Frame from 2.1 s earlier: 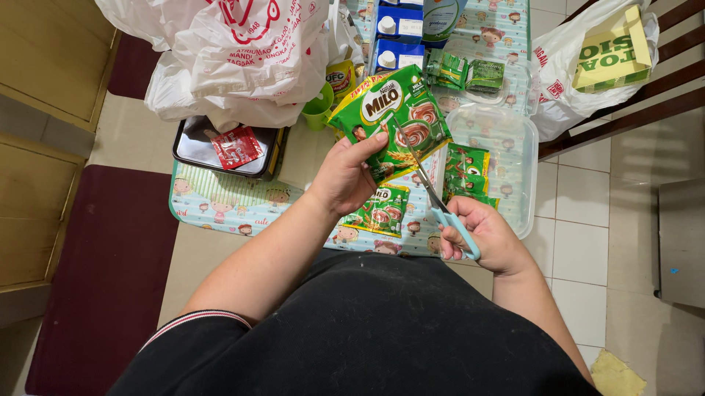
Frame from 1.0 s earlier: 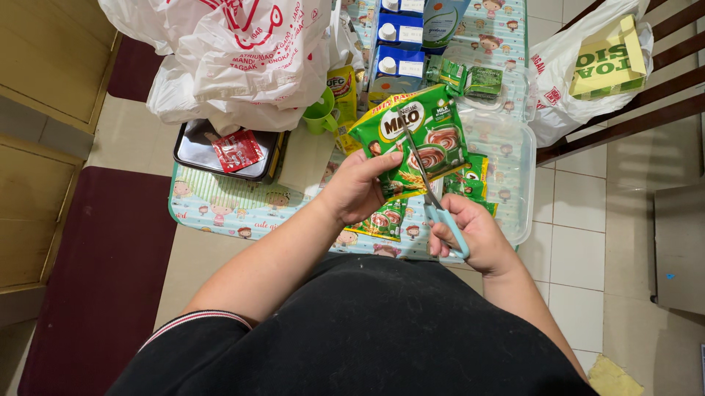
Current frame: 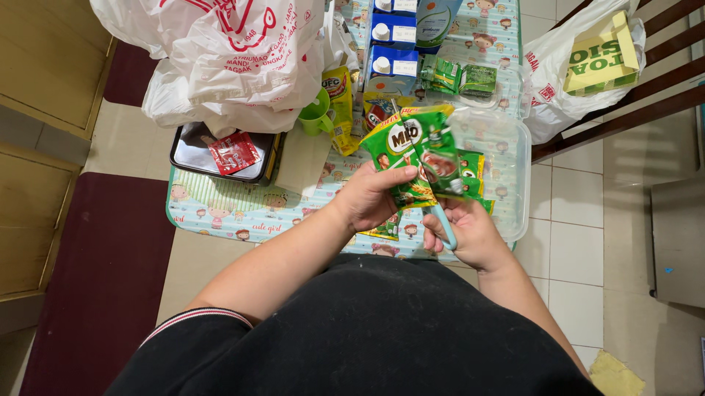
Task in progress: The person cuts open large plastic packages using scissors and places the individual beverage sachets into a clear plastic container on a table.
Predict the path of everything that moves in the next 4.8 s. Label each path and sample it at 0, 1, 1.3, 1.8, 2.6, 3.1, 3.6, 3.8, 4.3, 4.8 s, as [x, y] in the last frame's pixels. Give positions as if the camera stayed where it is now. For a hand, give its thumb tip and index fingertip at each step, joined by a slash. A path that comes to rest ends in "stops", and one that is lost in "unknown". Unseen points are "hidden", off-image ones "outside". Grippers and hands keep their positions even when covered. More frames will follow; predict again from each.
scissors with light blue handles: [435, 205] [543, 238] [541, 233] [517, 219] [436, 202] [436, 199] [420, 203] [415, 193] [411, 194] [407, 194]
green Milo twin pack: [413, 154] [481, 148] [474, 161] [465, 162] stops
green Milo twin pack: [384, 228] [384, 228] [384, 228] [384, 228] [375, 207] [360, 108] [359, 107] [366, 113] [360, 116] [358, 113]
left hand: [411, 169]/[427, 158] [482, 159]/[471, 141] [465, 162]/[467, 151] [477, 156]/[474, 140] [366, 205]/[352, 191] [354, 111]/[360, 100] [350, 112]/[357, 98] [357, 117]/[361, 105] [355, 120]/[361, 109] [356, 123]/[364, 111]
right hand: [423, 218]/[415, 211] [541, 254]/[534, 253] [542, 255]/[539, 260] [518, 236]/[514, 239] [433, 217]/[432, 219] [444, 233]/[442, 229] [431, 231]/[423, 226] [427, 227]/[419, 222] [419, 227]/[417, 225] [410, 225]/[414, 227]

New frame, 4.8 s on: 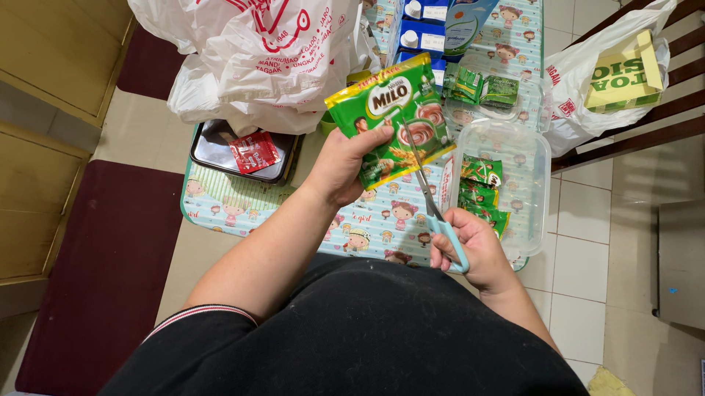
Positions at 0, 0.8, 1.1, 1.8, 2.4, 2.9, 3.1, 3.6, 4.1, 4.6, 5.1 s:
scissors with light blue handles: [431, 204] [434, 196] [434, 197] [438, 203] [443, 206] [518, 212] [543, 239] [549, 254] [486, 205] [365, 204] [345, 201]
green Milo twin pack: [391, 121] [416, 143] [417, 144] [408, 155] [413, 169] [453, 161] [496, 155] [479, 170] [475, 165] stops
left hand: [389, 131]/[396, 118] [411, 156]/[420, 142] [411, 158]/[423, 144] [411, 155]/[425, 151] [416, 170]/[429, 165] [462, 165]/[459, 141] [500, 169]/[492, 132] [471, 193]/[479, 175] [509, 190]/[490, 201] [368, 220]/[360, 199] [418, 205]/[418, 177]
right hand: [433, 235]/[436, 237] [435, 227]/[429, 223] [434, 230]/[432, 227] [440, 234]/[431, 232] [438, 230]/[426, 218] [518, 229]/[510, 232] [547, 253]/[536, 257] [565, 262]/[557, 267] [502, 228]/[500, 226] [417, 216]/[425, 207] [482, 234]/[483, 228]

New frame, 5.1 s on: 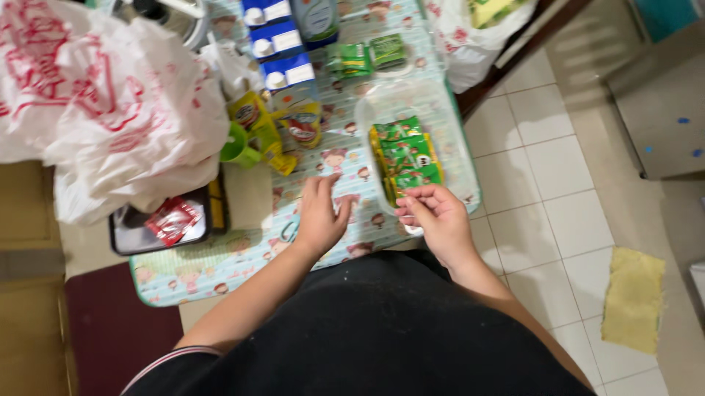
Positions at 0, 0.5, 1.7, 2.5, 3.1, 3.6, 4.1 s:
bunch of small green sachets: [349, 59] [349, 59] [350, 58] [448, 67] [434, 168] [432, 169] [435, 147]
left hand: [345, 199]/[332, 173] [621, 191]/[615, 187] [341, 70]/[319, 71] [447, 62]/[435, 35] [422, 181]/[426, 151] [421, 152]/[417, 149] [413, 134]/[410, 137]
right hand: [409, 201]/[409, 194] [596, 199]/[579, 190] [439, 97]/[432, 90] [450, 91]/[446, 67] [468, 144]/[466, 135] [450, 175]/[448, 153] [466, 152]/[457, 143]

